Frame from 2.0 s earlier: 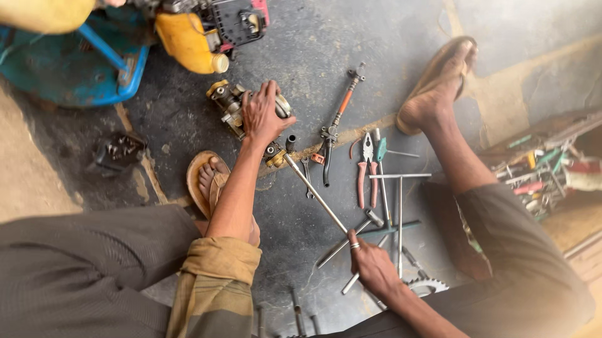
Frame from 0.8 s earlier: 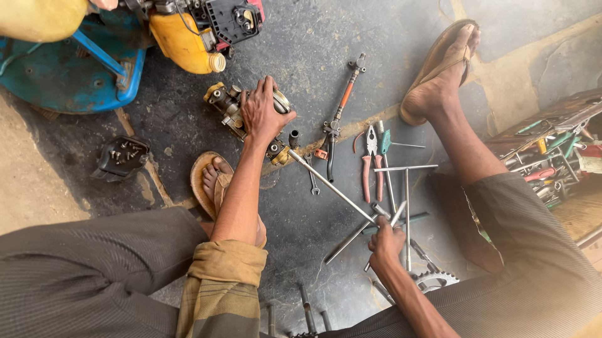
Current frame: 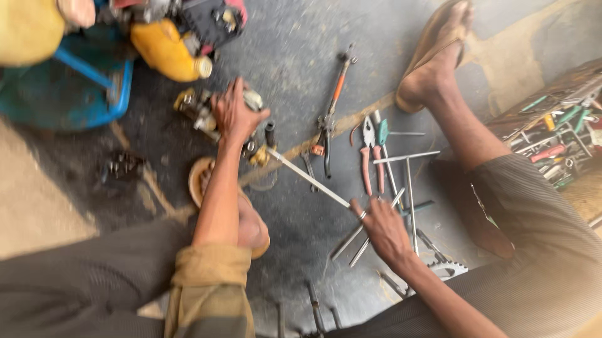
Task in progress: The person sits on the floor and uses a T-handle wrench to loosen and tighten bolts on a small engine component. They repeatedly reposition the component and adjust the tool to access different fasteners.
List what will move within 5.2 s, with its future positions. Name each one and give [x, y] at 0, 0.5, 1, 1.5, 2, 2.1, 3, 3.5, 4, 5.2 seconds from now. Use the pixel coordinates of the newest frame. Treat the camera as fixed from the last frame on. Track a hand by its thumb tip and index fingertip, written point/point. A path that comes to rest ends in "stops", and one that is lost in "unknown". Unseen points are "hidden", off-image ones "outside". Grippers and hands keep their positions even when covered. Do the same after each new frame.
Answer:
long steel T-handle socket wrench: [325, 189] [339, 176] [328, 191] [330, 191] [321, 189] [321, 191] [322, 191] [323, 191] [325, 186] [321, 191]
metal sprayer pump with brass ends: [221, 122] [219, 127] [221, 140] stops
left hand: [267, 113]/[246, 88] [265, 114]/[242, 87] [269, 139]/[246, 102] [299, 103]/[297, 96] [373, 205]/[361, 210] [371, 211]/[359, 215] [369, 209]/[360, 217] [368, 208]/[353, 216] [370, 199]/[356, 208] [353, 204]/[339, 211]
right hand: [375, 216]/[356, 195] [398, 192]/[412, 165] [377, 214]/[369, 196] [386, 219]/[379, 212] [380, 219]/[378, 211] [380, 222]/[379, 215] [380, 229]/[375, 203] [376, 227]/[377, 207] [388, 217]/[388, 207] [382, 222]/[384, 214]

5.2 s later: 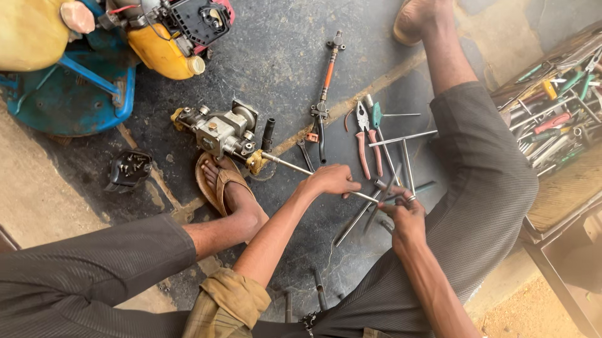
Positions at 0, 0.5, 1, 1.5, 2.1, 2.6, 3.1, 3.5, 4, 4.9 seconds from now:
left hand: [356, 190]/[342, 198] [351, 192]/[337, 198] [349, 191]/[336, 197] [343, 190]/[330, 196] [341, 188]/[330, 195] [339, 186]/[326, 193] [338, 186]/[327, 192] [337, 185]/[326, 190] stops
right hand: [385, 205]/[386, 196] [383, 198]/[381, 199] [382, 210]/[381, 201] [386, 198]/[385, 203] [396, 203]/[396, 199] [380, 200]/[379, 207] [395, 202]/[396, 197] [384, 196]/[380, 209] [399, 210]/[395, 197] [392, 196]/[369, 209]

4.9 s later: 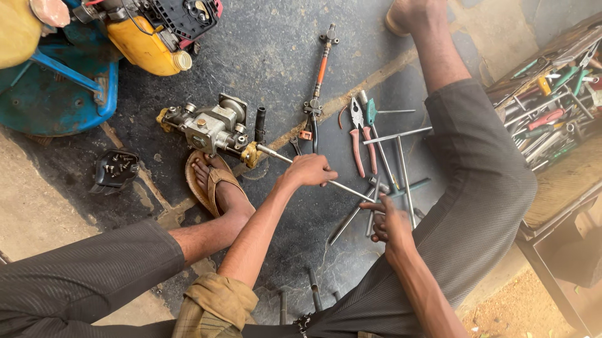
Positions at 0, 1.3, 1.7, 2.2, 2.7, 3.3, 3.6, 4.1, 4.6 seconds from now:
long steel T-handle socket wrench: [317, 175] [314, 177] [315, 176] [312, 179] [316, 176] [320, 177] [327, 175] [314, 191] [309, 189]
left hand: [334, 177]/[323, 185] [329, 183]/[319, 188] [330, 179]/[320, 187] [327, 183]/[317, 189] [331, 179]/[322, 186] [335, 179]/[328, 188] [339, 179]/[332, 188] [234, 116]/[207, 90] [239, 119]/[212, 103]
right hand: [387, 194]/[364, 207] [410, 177]/[397, 187] [410, 173]/[390, 182] [398, 184]/[393, 187] [409, 188]/[399, 207] [377, 193]/[378, 191] [374, 195]/[363, 195] [354, 211]/[346, 217] [351, 209]/[344, 216]

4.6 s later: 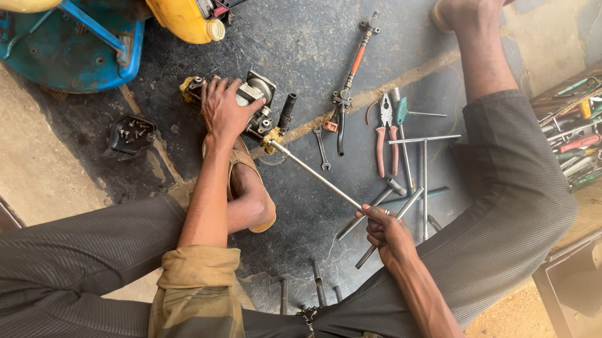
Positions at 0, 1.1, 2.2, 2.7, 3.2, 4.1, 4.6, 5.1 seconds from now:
long steel T-handle socket wrench: [326, 182] [328, 180] [332, 169] [332, 163] [331, 172] [332, 163] stops
left hand: [264, 100]/[237, 79] [261, 99]/[233, 80] [260, 96]/[232, 81] [257, 92]/[230, 80] [258, 95]/[232, 80] [256, 93]/[229, 77] stops
right hand: [367, 208]/[359, 214] [368, 204]/[360, 210] [385, 190]/[395, 198] [391, 184]/[396, 197] [366, 196]/[359, 189] [390, 190]/[389, 174] [398, 187]/[394, 170] [399, 193]/[365, 180]

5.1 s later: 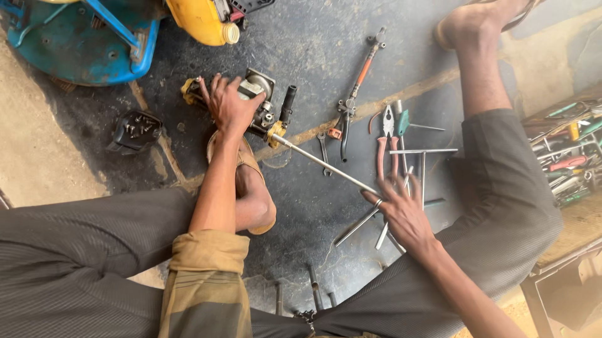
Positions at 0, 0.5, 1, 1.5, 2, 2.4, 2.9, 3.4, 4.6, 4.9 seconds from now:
long steel T-handle socket wrench: [334, 169] [337, 168] [334, 161] [333, 160] [334, 160] [334, 160] [333, 161] [335, 161] stops
left hand: [264, 96]/[239, 80] [277, 89]/[267, 74] [379, 159]/[362, 164] [376, 166]/[358, 175] [369, 169]/[355, 175] [369, 169]/[356, 174] [366, 169]/[354, 174] [366, 168]/[353, 173] [364, 166]/[351, 173] [366, 161]/[351, 168]
right hand: [397, 204]/[364, 189] [392, 204]/[376, 184] [399, 193]/[395, 171] [396, 201]/[389, 185] [399, 185]/[399, 186] [429, 177]/[419, 181] [442, 175]/[425, 183] [451, 178]/[417, 200] [444, 179]/[421, 176] [436, 180]/[429, 205]

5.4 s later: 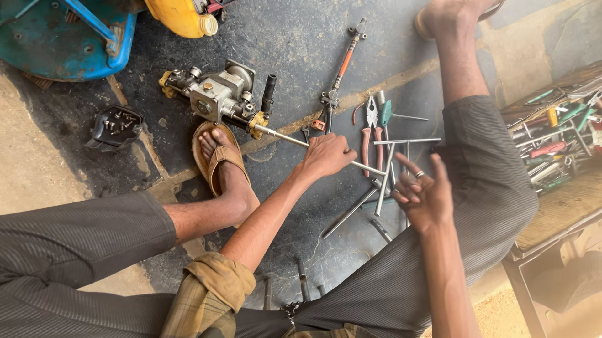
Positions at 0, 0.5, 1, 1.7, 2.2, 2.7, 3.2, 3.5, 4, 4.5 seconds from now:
right hand: [433, 155]/[393, 159] [415, 159]/[386, 168] [424, 159]/[414, 173] [405, 162]/[388, 170] [434, 154]/[423, 180] [413, 161]/[404, 163] [438, 170]/[419, 178] [421, 170]/[409, 177] [406, 174]/[406, 176] [412, 164]/[412, 161]

